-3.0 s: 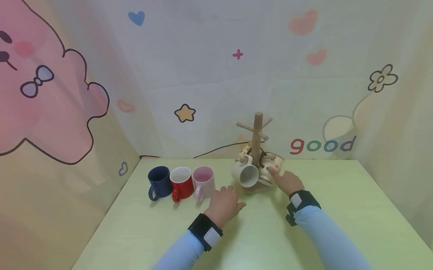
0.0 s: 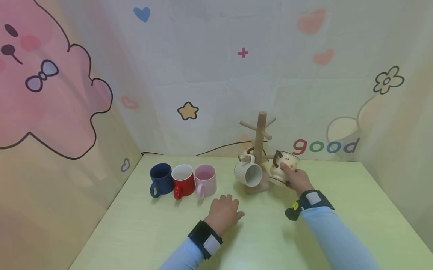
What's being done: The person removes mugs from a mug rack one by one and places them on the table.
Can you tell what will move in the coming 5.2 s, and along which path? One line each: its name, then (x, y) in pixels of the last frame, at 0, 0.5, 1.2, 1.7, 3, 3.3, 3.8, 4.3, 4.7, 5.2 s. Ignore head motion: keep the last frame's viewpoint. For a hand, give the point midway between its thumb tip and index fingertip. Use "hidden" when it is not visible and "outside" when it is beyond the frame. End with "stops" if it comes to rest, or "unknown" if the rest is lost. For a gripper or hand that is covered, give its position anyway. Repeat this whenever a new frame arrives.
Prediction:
cream spotted mug with brown handle: (284, 167) (288, 168) (291, 176) (287, 184) (262, 197) (261, 197) (259, 198) (250, 201) (235, 198) (214, 200)
left hand: (240, 206) (241, 207) (240, 207) (240, 208) (254, 207) (253, 207) (251, 205) (242, 204) (229, 202) (211, 204)
right hand: (285, 166) (290, 166) (294, 172) (289, 180) (266, 195) (265, 196) (263, 197) (263, 197) (269, 213) (272, 217)

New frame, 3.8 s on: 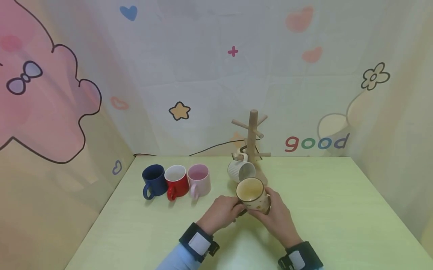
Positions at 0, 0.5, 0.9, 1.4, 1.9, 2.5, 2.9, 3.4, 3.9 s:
cream spotted mug with brown handle: (252, 196) (244, 199) (229, 197) (208, 200) (176, 205) (146, 205) (139, 206) stops
left hand: (245, 203) (235, 203) (223, 201) (205, 204) (173, 211) (147, 214) (141, 214) stops
right hand: (257, 195) (256, 195) (262, 211) (265, 214) stops

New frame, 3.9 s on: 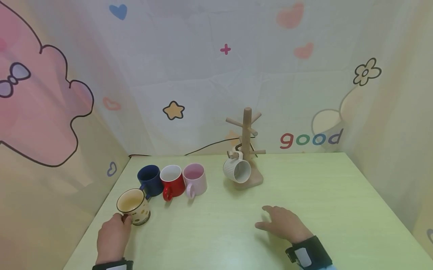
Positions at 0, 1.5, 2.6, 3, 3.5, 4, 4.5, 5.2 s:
white ribbed mug: (237, 170) (237, 170) (237, 170) (237, 170) (240, 171) (243, 171) (252, 171) (248, 173)
left hand: (135, 215) (201, 194) (233, 166) (236, 159) (235, 159) (238, 160) (246, 163) (246, 161)
right hand: (260, 213) (262, 212) (264, 183) (265, 160) (261, 154) (261, 150) (260, 144) (260, 146)

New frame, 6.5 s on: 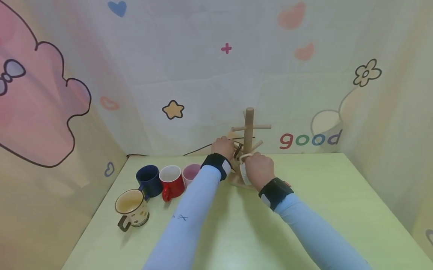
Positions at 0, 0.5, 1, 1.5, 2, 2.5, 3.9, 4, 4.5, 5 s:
white ribbed mug: (246, 173) (251, 167) (253, 165) (254, 162) (254, 163) (255, 163) (258, 163) stops
left hand: (233, 146) (230, 149) (231, 152) (231, 154) (232, 155) (230, 155) (231, 200) (231, 200) (229, 201) (228, 204)
right hand: (251, 163) (256, 160) (262, 158) (263, 157) (261, 155) (260, 154) (261, 165) (260, 164) (258, 161) (259, 160)

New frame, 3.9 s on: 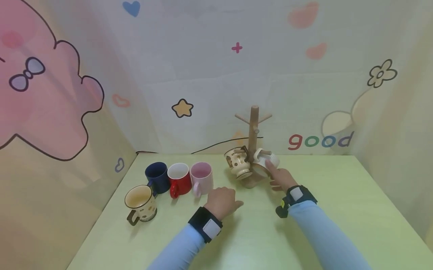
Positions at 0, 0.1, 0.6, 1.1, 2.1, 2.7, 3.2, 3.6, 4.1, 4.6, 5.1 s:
white ribbed mug: (266, 164) (266, 164) (266, 163) (267, 163) (275, 163) (287, 168) (286, 184) (273, 194) (260, 202) (256, 203) (256, 205)
left hand: (238, 199) (238, 199) (236, 200) (235, 203) (236, 207) (233, 207) (232, 209) (240, 211) (246, 214) stops
right hand: (269, 165) (268, 164) (266, 161) (267, 160) (275, 160) (287, 166) (288, 178) (276, 189) (263, 199) (260, 201) (259, 203)

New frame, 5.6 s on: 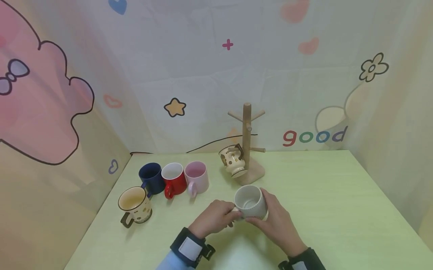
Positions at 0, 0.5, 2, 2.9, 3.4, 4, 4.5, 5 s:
white ribbed mug: (250, 202) (249, 201) (181, 201) (164, 207) stops
left hand: (242, 212) (240, 210) (182, 211) (166, 216) (165, 220) (162, 221) (186, 216) (203, 209)
right hand: (254, 199) (255, 198) (269, 216) unknown

